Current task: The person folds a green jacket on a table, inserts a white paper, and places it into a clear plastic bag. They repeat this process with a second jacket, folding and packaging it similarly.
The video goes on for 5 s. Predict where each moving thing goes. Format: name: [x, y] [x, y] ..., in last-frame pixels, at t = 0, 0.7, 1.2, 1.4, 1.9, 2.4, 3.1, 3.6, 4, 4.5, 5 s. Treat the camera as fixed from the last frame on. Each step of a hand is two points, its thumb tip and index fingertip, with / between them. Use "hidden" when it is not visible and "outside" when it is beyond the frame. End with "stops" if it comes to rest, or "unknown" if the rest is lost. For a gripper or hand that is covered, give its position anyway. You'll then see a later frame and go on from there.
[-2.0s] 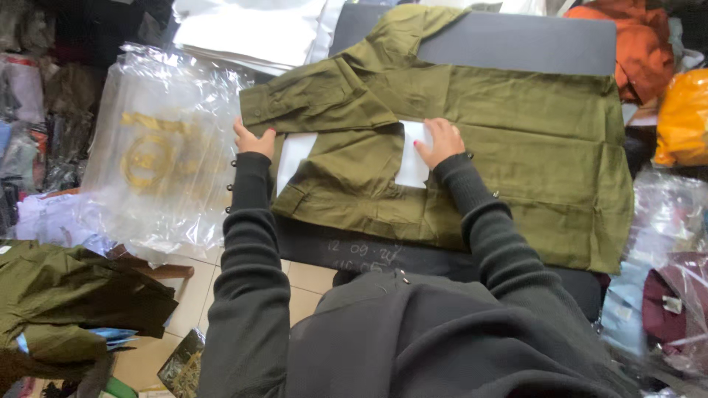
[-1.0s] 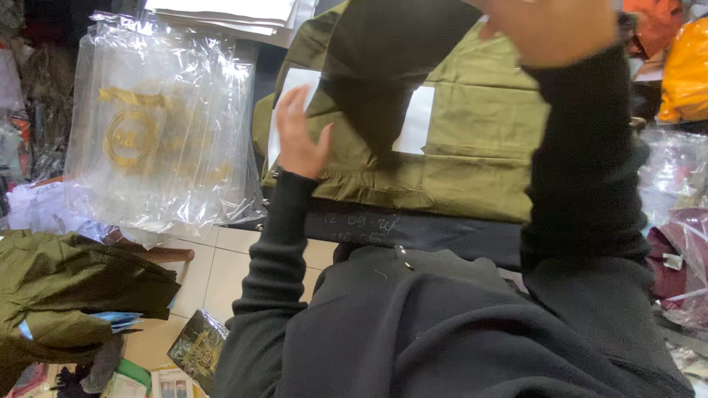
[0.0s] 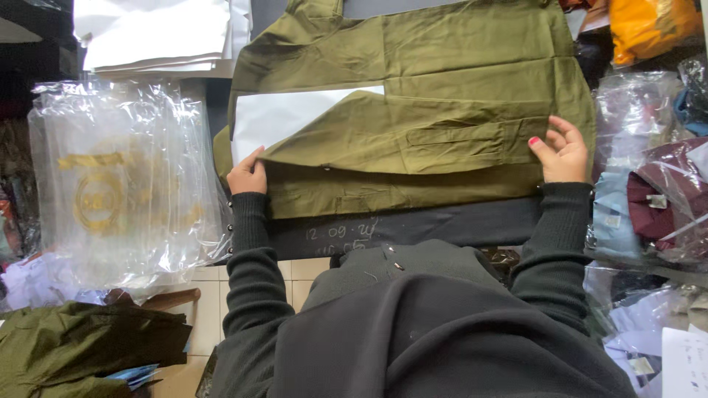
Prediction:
olive green jacket: [409, 116] [414, 118] [427, 131] [411, 135] [410, 129] [408, 168] [414, 161] [410, 159] [406, 159] [406, 165] [400, 160]
left hand: [258, 160]/[257, 144] [327, 161]/[313, 134] [276, 84]/[266, 59] [294, 77]/[261, 38] [274, 70]/[272, 65] [268, 158]/[270, 155] [397, 136]/[387, 100] [399, 139]/[392, 103] [389, 131]/[384, 104] [336, 54]/[322, 48] [329, 58]/[326, 66]
right hand: [531, 143]/[548, 121] [345, 153]/[338, 130] [459, 55]/[460, 22] [518, 47]/[520, 10] [584, 56]/[576, 61] [566, 151]/[558, 157] [544, 143]/[542, 151] [395, 110]/[401, 85] [497, 105]/[533, 76] [503, 119]/[550, 93] [499, 113]/[543, 89]

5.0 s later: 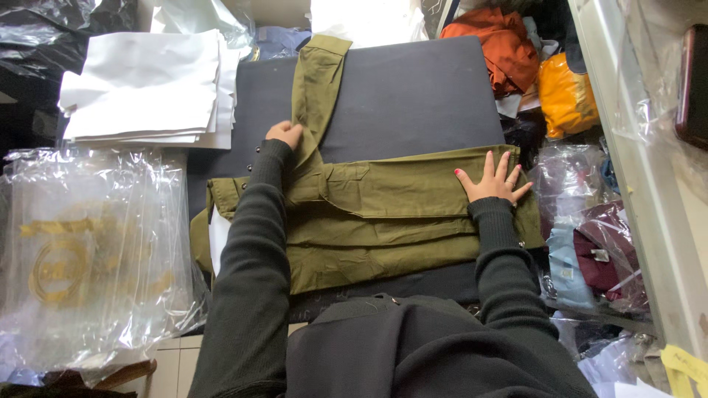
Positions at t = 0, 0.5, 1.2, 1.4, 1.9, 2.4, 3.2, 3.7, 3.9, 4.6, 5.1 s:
olive green jacket: [371, 216] [377, 223] [369, 227] [372, 237] [370, 237] [375, 223] [378, 208] [380, 211] [384, 211] [378, 211] [372, 222]
left hand: [301, 126]/[299, 131] [357, 280]/[353, 273] [303, 184]/[298, 164] [322, 193]/[308, 163] [311, 224]/[305, 191] [271, 206]/[267, 213] [332, 225]/[325, 197] [278, 216]/[270, 201] [257, 215]/[253, 216] [458, 230]/[472, 201] [455, 138]/[447, 160]
right hand: [458, 172]/[494, 151] [353, 219]/[356, 196] [405, 250]/[392, 240] outside/[412, 389] outside [481, 187]/[484, 177] [512, 203]/[519, 194] [488, 201]/[499, 193] [486, 198]/[495, 192] [501, 206]/[539, 192] [485, 222]/[492, 202]

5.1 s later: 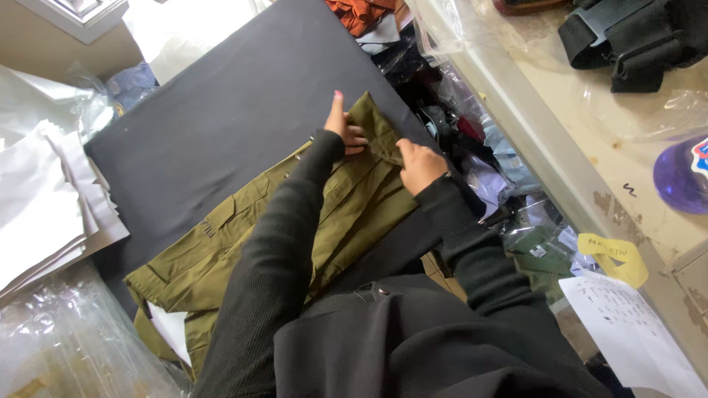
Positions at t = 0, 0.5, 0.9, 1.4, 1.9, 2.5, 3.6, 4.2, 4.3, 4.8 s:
olive green jacket: [304, 221] [308, 215] [306, 210] [287, 225] [285, 249] [251, 277] [170, 341] [201, 335] [202, 335] outside
left hand: [342, 94]/[352, 117] [362, 123]/[356, 99] [363, 111]/[368, 87] [392, 155]/[398, 136] [411, 149]/[390, 147] [372, 139]/[361, 119] [211, 302]/[190, 302] [247, 325]/[236, 338] [239, 328]/[232, 335] outside
right hand: [406, 167]/[402, 145] [398, 186]/[389, 153] [388, 194]/[386, 152] [426, 174]/[428, 159] [418, 182]/[424, 171] [337, 263]/[324, 238] [197, 266]/[151, 284] [191, 253]/[178, 269] [187, 252]/[184, 258] [84, 232]/[77, 232]

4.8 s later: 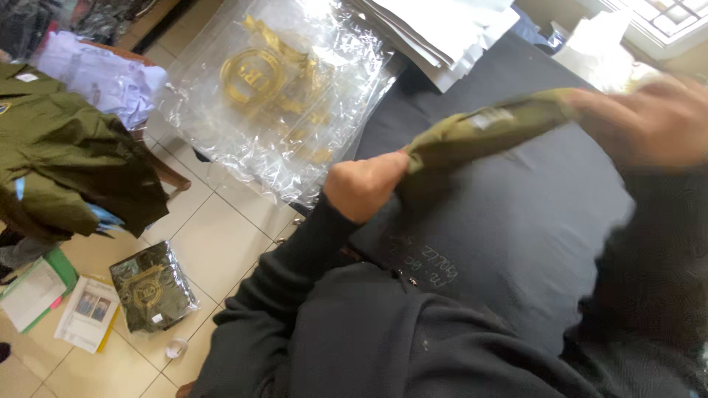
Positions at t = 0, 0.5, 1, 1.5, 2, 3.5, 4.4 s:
olive green jacket: [487, 138] [438, 197] [433, 201] [433, 202] [569, 281] [626, 325] [626, 325]
clear plastic bag with gold logo: [277, 94] [277, 94] [277, 94] [277, 94] [277, 94] [430, 70] [541, 204]
left hand: [398, 172]/[400, 165] [354, 239]/[372, 236] [366, 210]/[362, 196] [373, 221]/[366, 195] [503, 276]/[503, 240] [332, 120]/[345, 94] [470, 187]/[467, 157]
right hand: [581, 120]/[570, 109] [467, 278]/[461, 260] [473, 239]/[474, 234] [463, 239]/[473, 227] [589, 324]/[617, 322] [461, 229]/[480, 205] [519, 279]/[538, 281]

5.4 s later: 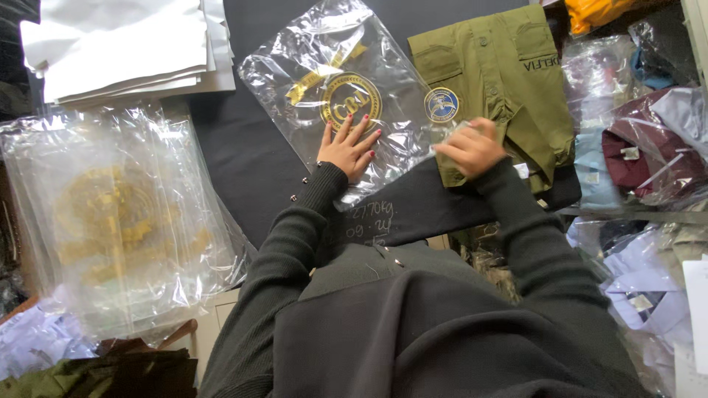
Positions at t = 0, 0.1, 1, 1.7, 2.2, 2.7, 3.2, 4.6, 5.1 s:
olive green jacket: [494, 97] [494, 97] [494, 97] [494, 97] [494, 97] [494, 97] [494, 97] [490, 118] [485, 125]
clear plastic bag with gold logo: [345, 102] [348, 101] [360, 117] [409, 110] [329, 78] [311, 122] [309, 124] [311, 133] [315, 134]
left hand: [373, 153]/[379, 130] [370, 152]/[374, 128] [412, 144]/[393, 113] outside [193, 168]/[194, 168] [268, 232]/[285, 214] [343, 153]/[341, 131] [471, 78]/[456, 36] [320, 232]/[319, 187]
right hand: [448, 147]/[439, 148] [456, 165]/[447, 163] [417, 216]/[409, 212] [518, 140]/[524, 117] [470, 131]/[462, 142] [393, 187]/[378, 185] [441, 157]/[430, 135] [456, 40]/[472, 37] [463, 53]/[474, 43]

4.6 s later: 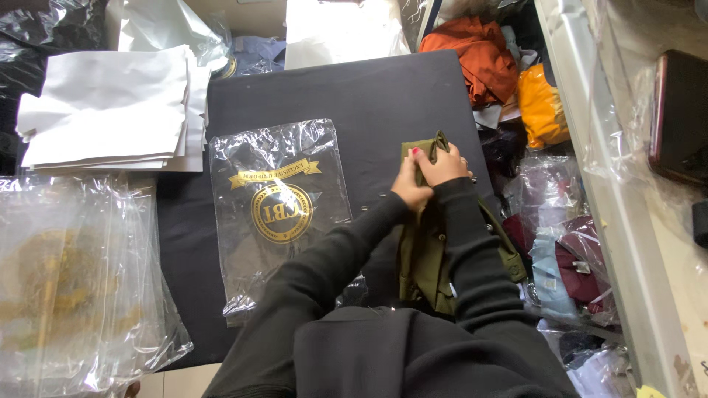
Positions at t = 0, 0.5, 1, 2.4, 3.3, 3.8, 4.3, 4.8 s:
olive green jacket: [442, 227] [438, 233] [416, 290] [353, 349] [382, 295] [393, 262] [364, 260] [370, 239]
clear plastic bag with gold logo: [282, 216] [287, 215] [286, 195] [284, 167] [328, 157] [371, 198] [364, 180] [370, 184]
left hand: [430, 186]/[419, 150] [274, 316]/[280, 270] [280, 301]/[283, 265] [293, 254]/[302, 249] [346, 266]/[372, 232] [349, 272]/[334, 242] [329, 246]/[337, 238] [335, 248]/[339, 240]
right hand: [419, 154]/[434, 152] [424, 166]/[434, 158] [403, 214]/[408, 203] [349, 278]/[348, 257] [356, 225]/[368, 209] [376, 188]/[382, 165] [298, 220]/[309, 189] [412, 277]/[432, 255]

